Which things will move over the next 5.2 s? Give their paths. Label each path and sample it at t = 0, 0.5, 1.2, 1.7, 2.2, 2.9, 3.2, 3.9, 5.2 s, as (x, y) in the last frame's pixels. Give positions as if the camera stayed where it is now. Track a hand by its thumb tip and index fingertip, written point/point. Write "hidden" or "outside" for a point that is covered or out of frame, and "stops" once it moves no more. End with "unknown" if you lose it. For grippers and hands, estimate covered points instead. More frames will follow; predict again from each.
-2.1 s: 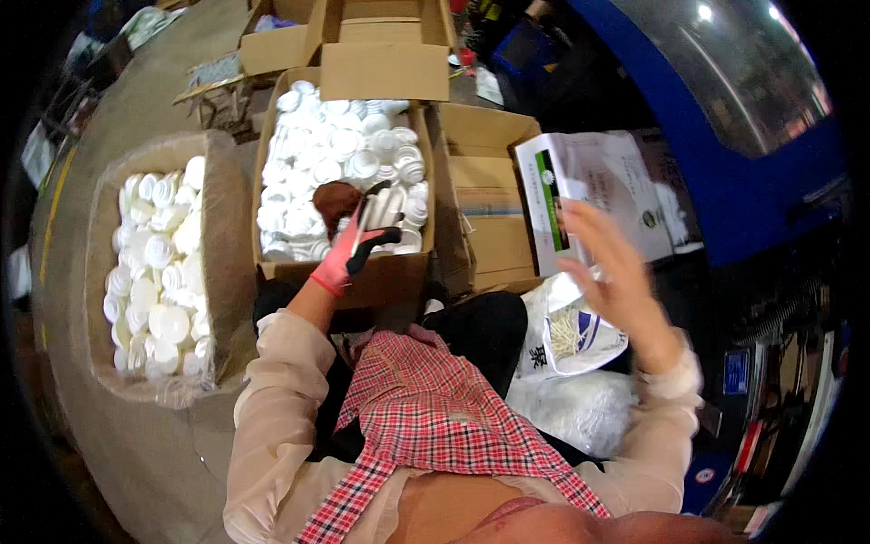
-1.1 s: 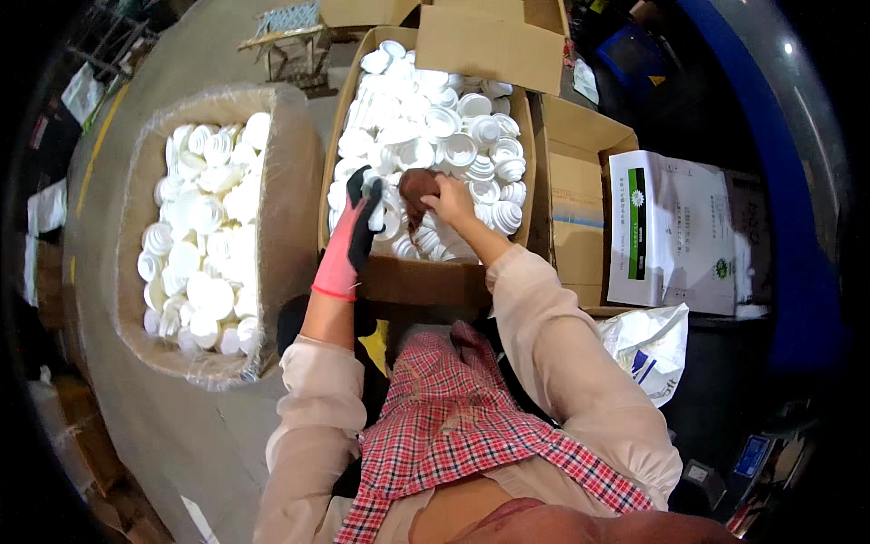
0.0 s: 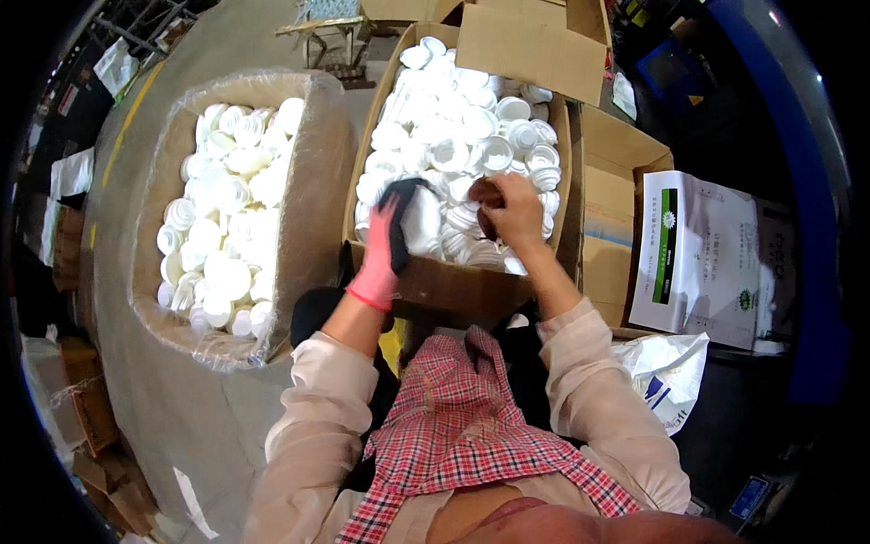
brown cloth: (485, 201) (436, 239) (434, 241) (454, 232) stops
white shallow plastic cap: (421, 220) (369, 216) (436, 200) (384, 181) (404, 189) (437, 192) (436, 199) (437, 202) (318, 165)
white stepped plastic lid: hidden hidden hidden (490, 154) (490, 154) (488, 193) (461, 205) (460, 205) (328, 154)
left hand: (398, 195)/(408, 188) (348, 185)/(355, 186) (393, 180)/(445, 185) (335, 170)/(385, 150) (361, 171)/(418, 156) (459, 211)/(446, 170) (446, 206)/(447, 170) (427, 196)/(451, 166) (305, 192)/(324, 167)
right hand: (482, 206)/(483, 187) (441, 233)/(432, 222) (445, 247)/(429, 227) (474, 185)/(483, 171) (495, 156)/(507, 151) (484, 241)/(497, 182) (460, 241)/(461, 199) (456, 241)/(462, 196) (458, 188)/(458, 176)

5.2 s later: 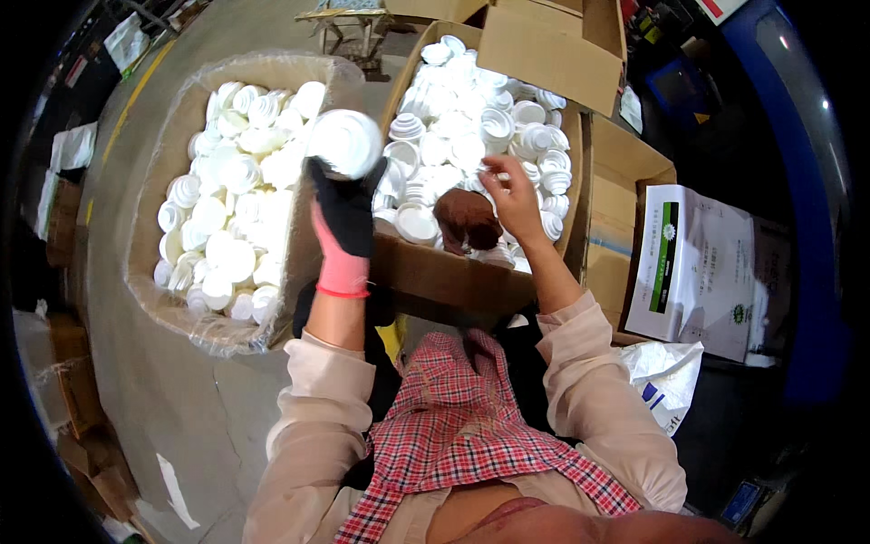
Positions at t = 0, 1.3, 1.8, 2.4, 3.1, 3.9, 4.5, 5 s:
white shallow plastic cap: hidden (462, 186) (463, 198) (462, 198) (489, 205) (463, 205) (466, 233) (445, 240)
white stepped plastic lid: hidden (524, 187) (488, 200) (484, 199) (502, 206) (482, 209) (492, 234) (450, 234)
left hand: (327, 173)/(346, 150) (490, 214)/(465, 154) (494, 229)/(475, 165) (490, 221)/(473, 163) (480, 210)/(469, 195) (448, 185)/(464, 182) (458, 210)/(467, 199) (418, 221)/(448, 196)
right hand: (478, 182)/(477, 171) (524, 216)/(534, 160) (486, 231)/(498, 172) (478, 231)/(496, 172) (529, 167)/(500, 180) (469, 250)/(482, 175) (472, 278)/(479, 197) (449, 282)/(463, 214)

